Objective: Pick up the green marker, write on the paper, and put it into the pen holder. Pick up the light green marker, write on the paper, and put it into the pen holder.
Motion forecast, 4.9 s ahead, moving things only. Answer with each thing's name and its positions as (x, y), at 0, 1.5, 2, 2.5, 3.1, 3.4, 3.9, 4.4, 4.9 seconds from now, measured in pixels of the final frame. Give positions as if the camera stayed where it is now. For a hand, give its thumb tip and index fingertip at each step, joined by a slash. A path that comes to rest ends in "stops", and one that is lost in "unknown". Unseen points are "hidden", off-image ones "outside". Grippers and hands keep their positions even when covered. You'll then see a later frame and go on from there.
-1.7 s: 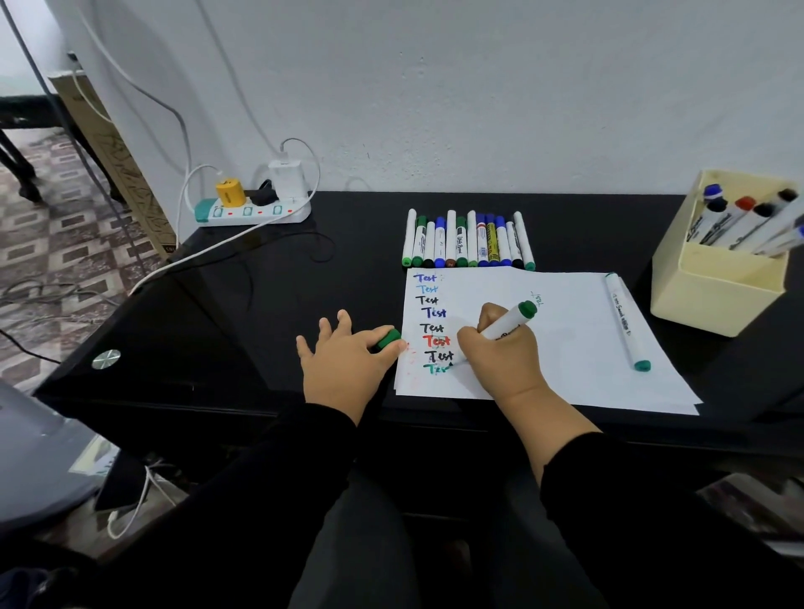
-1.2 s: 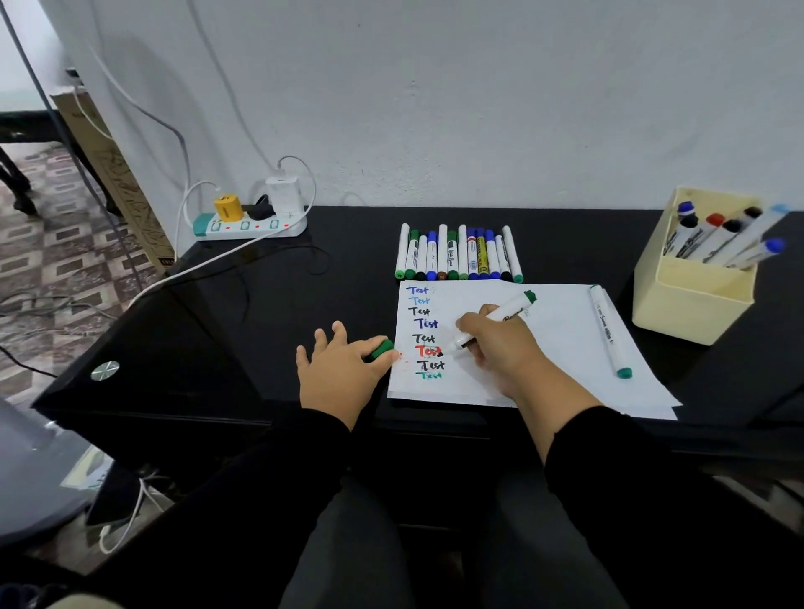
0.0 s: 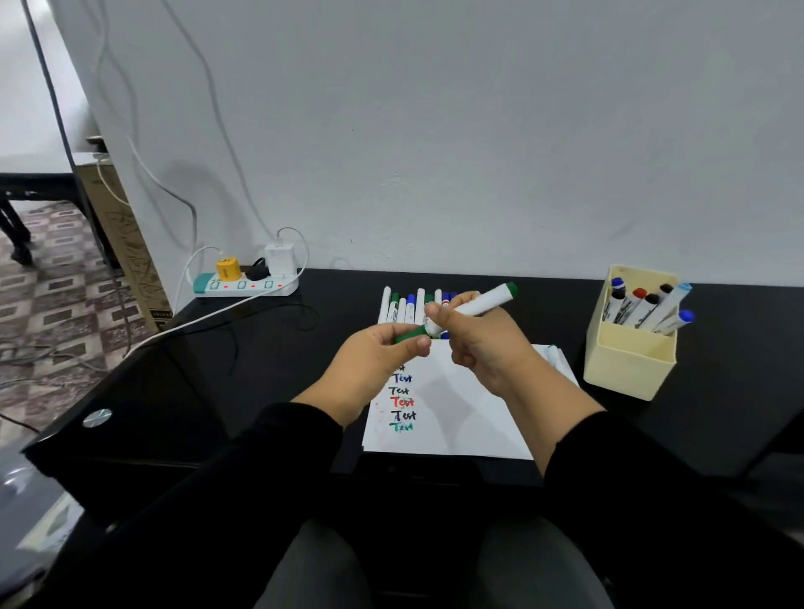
white marker with green cap: (467, 310) (579, 322) (596, 326) (613, 329) stops
long white marker with light green ends: (480, 314) (480, 314) (480, 314) (480, 314) (480, 314) (478, 310) (486, 304) (463, 316) (448, 326)
left hand: (432, 338)/(433, 337) (372, 383)/(341, 365) (375, 386)/(342, 364) (375, 387)/(342, 364) (375, 387)/(342, 362) (374, 387)/(341, 361) (375, 387)/(342, 362) (393, 366)/(362, 330) (399, 333)/(394, 304)
right hand: (425, 303)/(451, 313) (547, 321)/(593, 312) unknown

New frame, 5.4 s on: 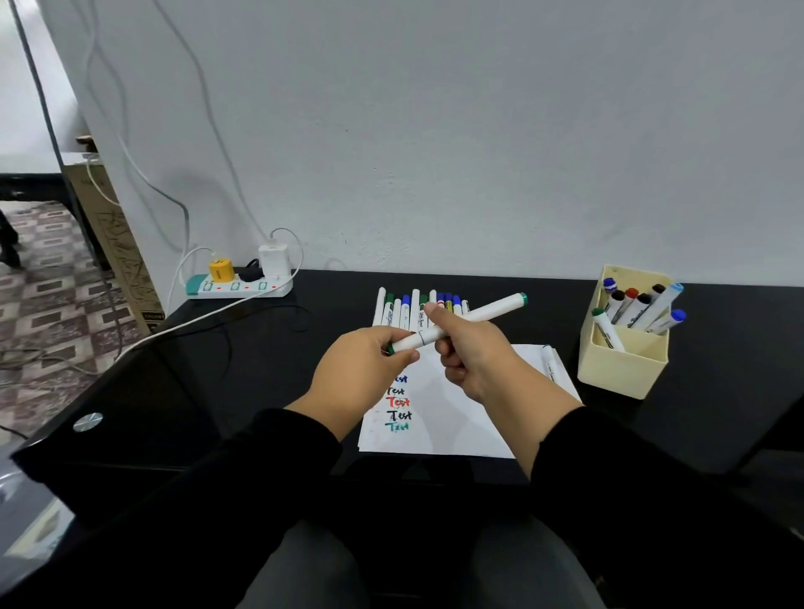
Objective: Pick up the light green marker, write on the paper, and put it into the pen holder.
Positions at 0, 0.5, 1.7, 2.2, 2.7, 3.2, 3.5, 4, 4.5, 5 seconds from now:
long white marker with light green ends: (457, 323) (459, 326) (461, 386) (441, 404) (448, 402) (454, 399) (454, 399) (457, 390) (475, 367) (511, 326)
left hand: (414, 344)/(416, 333) (421, 352)/(418, 347) (355, 398)/(352, 390) (355, 397)/(355, 388) (356, 398)/(353, 386) (356, 398)/(352, 384) (356, 399)/(352, 384) (354, 398)/(354, 386) (354, 389)/(354, 379) (409, 371)/(407, 359)
right hand: (426, 306)/(435, 328) (432, 325)/(432, 329) (419, 388)/(442, 402) (396, 401)/(422, 419) (411, 407)/(435, 417) (420, 405)/(440, 415) (422, 407)/(442, 414) (424, 397)/(441, 404) (434, 368)/(443, 380) (470, 302)/(474, 327)

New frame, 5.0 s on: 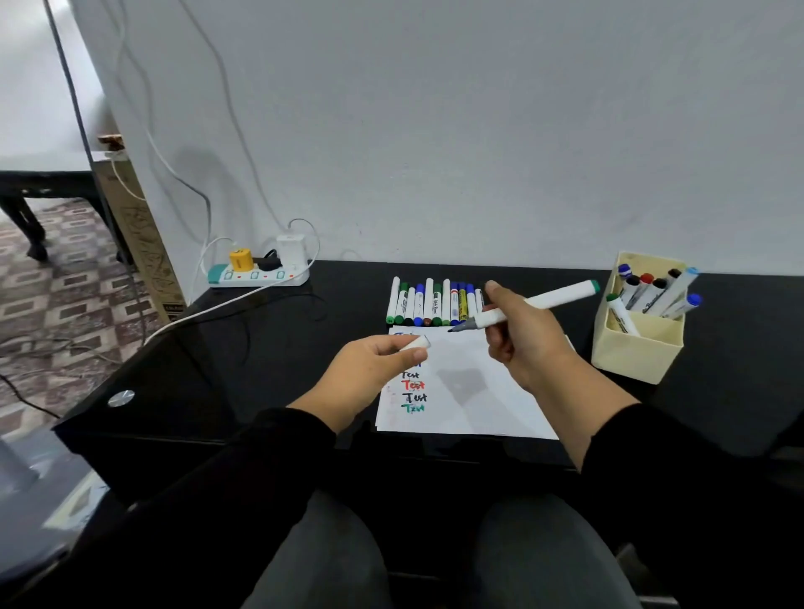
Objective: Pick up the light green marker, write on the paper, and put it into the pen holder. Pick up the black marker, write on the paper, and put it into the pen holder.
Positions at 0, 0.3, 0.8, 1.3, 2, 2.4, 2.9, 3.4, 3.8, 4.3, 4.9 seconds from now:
long white marker with light green ends: (525, 305) (506, 306) (491, 318) (451, 330) (517, 344) (548, 353) (541, 360) stops
white marker with black cap: (479, 300) (479, 300) (479, 300) (479, 300) (479, 300) (479, 300) (479, 300) (479, 300) (479, 304) (504, 291) (487, 327)
left hand: (425, 350)/(423, 339) (441, 348)/(446, 342) (432, 337)/(437, 352) (402, 339)/(407, 335) (387, 360)/(356, 340) (395, 371)/(366, 347) (392, 368)/(367, 347) (390, 369)/(367, 344) (390, 370)/(367, 345) (390, 369)/(365, 345) (441, 350)/(434, 308)
right hand: (484, 284)/(489, 307) (459, 293)/(470, 314) (451, 313)/(474, 325) (465, 327)/(464, 331) (519, 362)/(533, 372) (556, 364)/(550, 342) (531, 331)/(531, 343) (484, 307)/(492, 314) (478, 313)/(488, 315) (503, 291)/(508, 299) (521, 318)/(511, 335)

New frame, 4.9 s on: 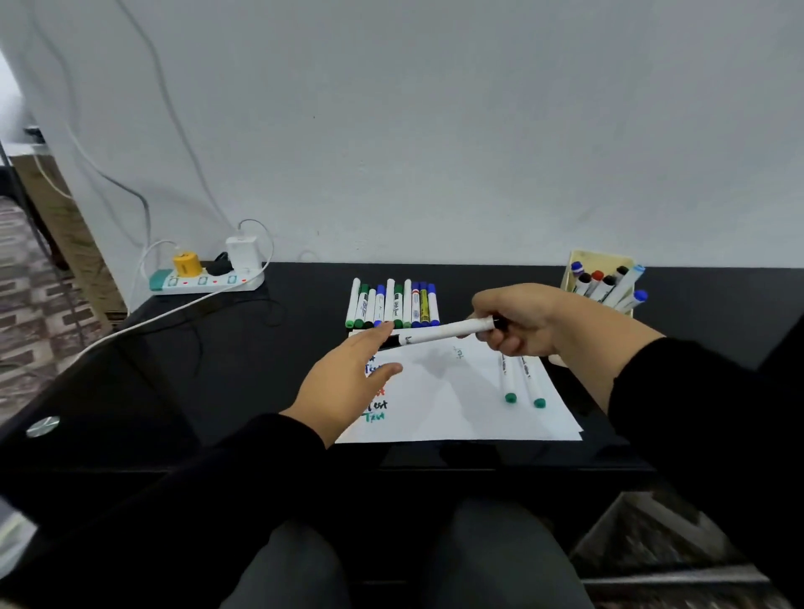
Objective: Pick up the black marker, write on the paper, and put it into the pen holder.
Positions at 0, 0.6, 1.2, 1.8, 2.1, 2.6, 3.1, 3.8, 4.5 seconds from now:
white marker with black cap: (443, 331) (437, 323) (416, 320) (395, 319) (429, 321) (433, 372) (419, 387) (424, 386) (429, 385)
left hand: (398, 356)/(390, 312) (403, 346)/(405, 337) (390, 357)/(390, 371) (358, 354)/(348, 377) (323, 364)/(323, 369) (333, 385)/(325, 377) (346, 391)/(333, 380) stops
right hand: (478, 320)/(468, 338) (428, 303)/(432, 324) (396, 325)/(396, 333) (368, 326)/(371, 328) (412, 321)/(410, 330) (392, 369)/(416, 385) (377, 385)/(402, 400) (394, 392)/(413, 397) (403, 389)/(420, 395)

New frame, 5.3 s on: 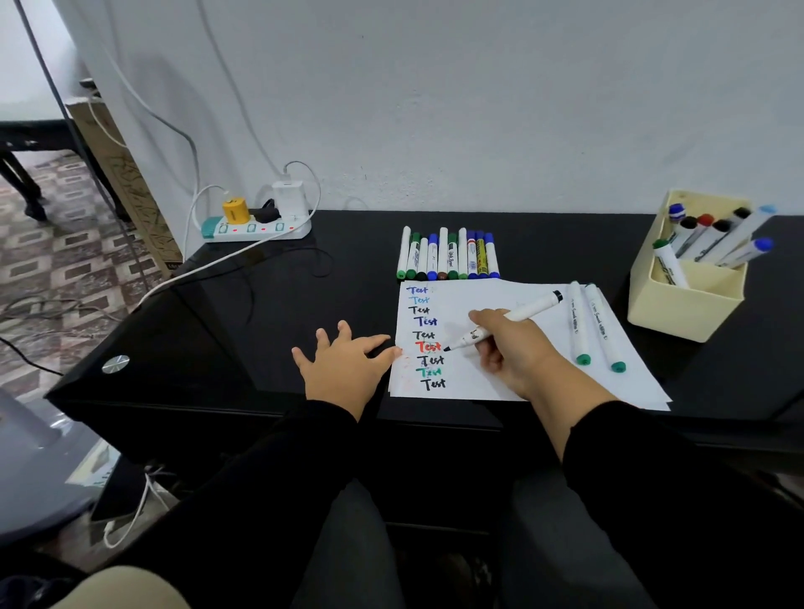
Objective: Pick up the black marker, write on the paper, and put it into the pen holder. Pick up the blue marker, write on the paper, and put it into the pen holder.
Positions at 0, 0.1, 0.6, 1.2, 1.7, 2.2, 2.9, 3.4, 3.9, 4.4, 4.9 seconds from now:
white marker with black cap: (506, 320) (512, 316) (511, 285) (519, 279) (504, 277) (507, 284) (629, 257) (647, 254) (653, 243) (654, 254) (654, 254)
left hand: (399, 345)/(387, 333) (402, 343)/(389, 333) (435, 325)/(433, 307) (458, 320)/(457, 293) (438, 293)/(446, 289) (445, 291)/(456, 296) (398, 318)/(362, 300) (398, 331)/(367, 308) stops
right hand: (470, 315)/(484, 327) (474, 305)/(487, 322) (472, 274)/(488, 289) (477, 266)/(502, 285) (475, 250)/(495, 275) (479, 272)/(482, 278) (604, 240)/(623, 229) (626, 251)/(653, 266) (630, 298)/(614, 276) (558, 288)/(569, 289) (507, 258)/(514, 268)

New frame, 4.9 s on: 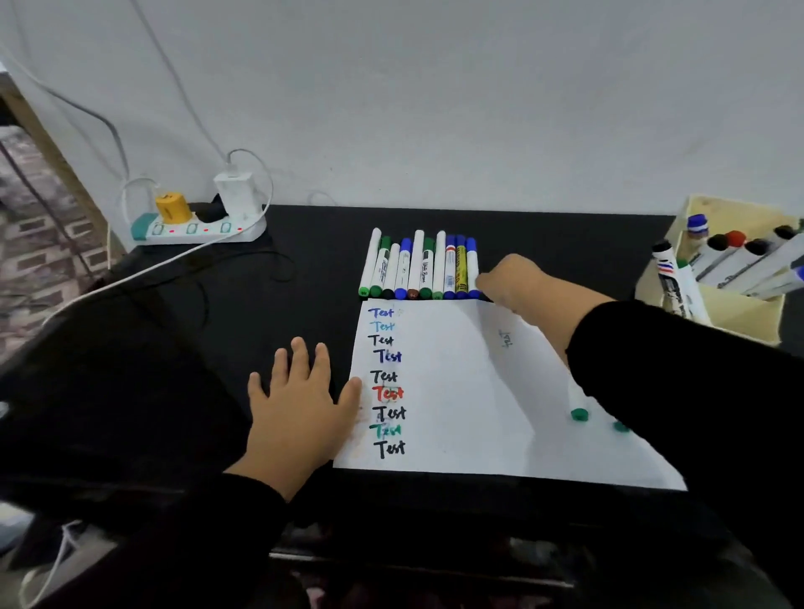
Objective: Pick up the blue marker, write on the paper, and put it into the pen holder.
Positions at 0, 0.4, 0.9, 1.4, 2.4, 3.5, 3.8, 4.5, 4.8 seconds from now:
white marker with blue cap: (474, 267) (472, 266) (491, 279) (470, 325) (483, 283) (456, 284) (452, 287) (459, 288) (464, 287)
left hand: (353, 369)/(317, 332) (353, 370)/(316, 333) (353, 359)/(317, 314) (433, 367)/(425, 328) (369, 333)/(364, 325) (369, 327)/(359, 317) stops
right hand: (489, 276)/(497, 290) (465, 271)/(475, 280) (529, 265)/(510, 289) (487, 256)/(483, 303) (457, 263)/(455, 289) (432, 270)/(450, 289) (426, 277)/(445, 294) (438, 284)/(448, 292) (443, 283)/(453, 291)

